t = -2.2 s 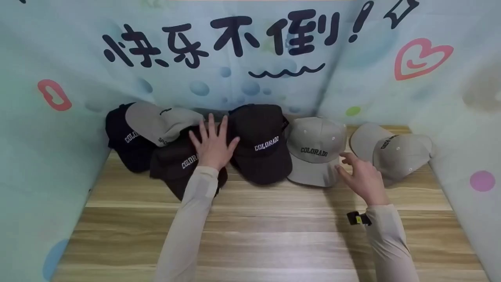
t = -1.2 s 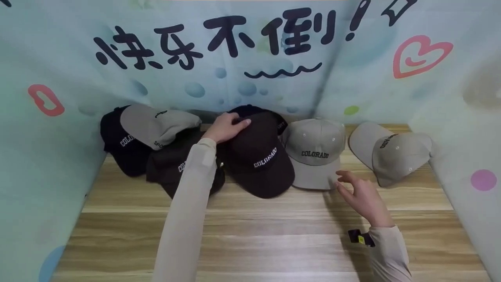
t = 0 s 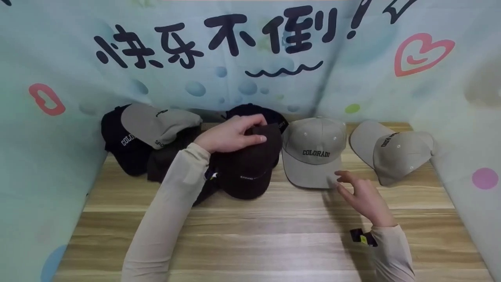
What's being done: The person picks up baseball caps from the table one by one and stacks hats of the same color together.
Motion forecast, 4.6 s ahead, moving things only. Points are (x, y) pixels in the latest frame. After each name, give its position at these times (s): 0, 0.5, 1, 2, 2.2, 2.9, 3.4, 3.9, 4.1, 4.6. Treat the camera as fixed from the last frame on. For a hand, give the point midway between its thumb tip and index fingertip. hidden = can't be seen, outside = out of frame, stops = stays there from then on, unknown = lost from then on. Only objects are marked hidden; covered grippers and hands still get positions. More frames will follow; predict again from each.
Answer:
brown COLORADO cap: (249, 161) (255, 195) (262, 202) (256, 201) stops
brown COLORADO cap: (163, 163) (163, 163) (163, 163) (163, 163) (163, 163) (163, 163) (163, 163) (163, 163) (197, 164) (198, 164)
left hand: (264, 131) (276, 166) (282, 180) (262, 154) (262, 153) (243, 147) (211, 147) (190, 146) (183, 143) (186, 140)

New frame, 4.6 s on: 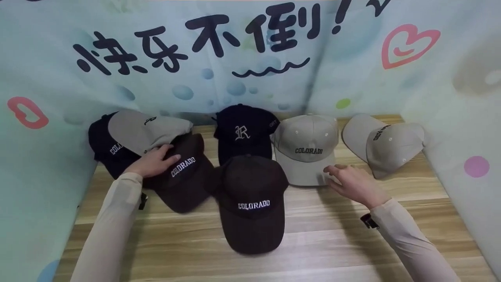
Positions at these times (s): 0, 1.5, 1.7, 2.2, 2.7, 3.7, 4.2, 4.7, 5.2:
brown COLORADO cap: (182, 174) (173, 177) (171, 179) (161, 177) (158, 175) hidden (212, 222) (236, 222) (246, 218)
left hand: (176, 145) (164, 138) (162, 139) (159, 136) (158, 136) (175, 170) (214, 187) (244, 191) (256, 169)
right hand: (325, 171) (331, 172) (332, 172) (332, 170) (333, 166) (323, 155) (321, 156) stops

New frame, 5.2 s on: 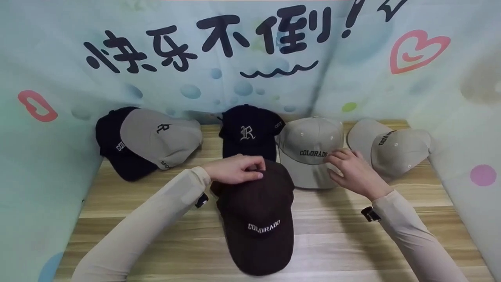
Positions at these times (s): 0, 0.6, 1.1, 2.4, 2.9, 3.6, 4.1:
brown COLORADO cap: (258, 220) (257, 218) (257, 220) (229, 220) (221, 222) (214, 223) (210, 223)
beige COLORADO cap: (310, 151) (310, 151) (310, 151) (310, 151) (308, 150) (309, 157) (306, 165)
left hand: (261, 170) (261, 164) (279, 207) (245, 207) (236, 209) (228, 210) (224, 210)
right hand: (325, 161) (326, 165) (325, 167) (328, 144) (322, 119) (320, 117) (313, 129)

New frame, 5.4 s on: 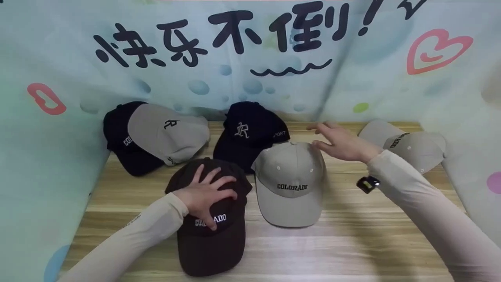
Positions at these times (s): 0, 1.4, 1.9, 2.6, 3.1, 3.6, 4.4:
beige COLORADO cap: (407, 146) (400, 153) (401, 153) (399, 148) (394, 132) (384, 136) (333, 192)
left hand: (224, 208) (225, 208) (225, 208) (225, 208) (233, 201) (231, 178) (221, 144)
right hand: (309, 131) (415, 129) (444, 136) (442, 122) (413, 90) (401, 99) (345, 161)

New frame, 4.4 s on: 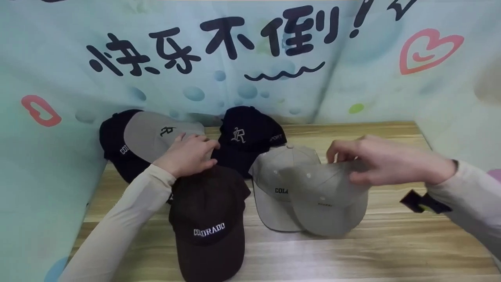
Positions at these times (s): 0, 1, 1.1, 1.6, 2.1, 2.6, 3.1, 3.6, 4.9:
beige COLORADO cap: (329, 196) (289, 197) stops
beige cap with R logo: (159, 136) (159, 136) (159, 136) (159, 136) (159, 136) (161, 132) (184, 135) (210, 118) (197, 115)
left hand: (217, 150) (211, 143) (206, 143) (182, 141) (205, 141) (204, 134) (197, 104) (182, 84) (194, 62)
right hand: (340, 163) (288, 152) (287, 150) (290, 151) (293, 157) (298, 163) (302, 163) (309, 160) (317, 162)

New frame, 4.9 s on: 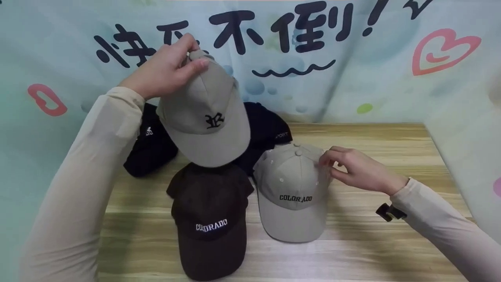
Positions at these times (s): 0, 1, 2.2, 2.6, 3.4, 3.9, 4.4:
beige cap with R logo: (205, 112) (277, 196) (292, 204) (289, 205) (288, 207) (290, 213) (290, 213)
left hand: (203, 56) (281, 147) (309, 161) (302, 156) (297, 150) (261, 129) (260, 113)
right hand: (323, 162) (344, 157) (341, 161) (336, 164) (335, 167) (339, 171) (346, 177)

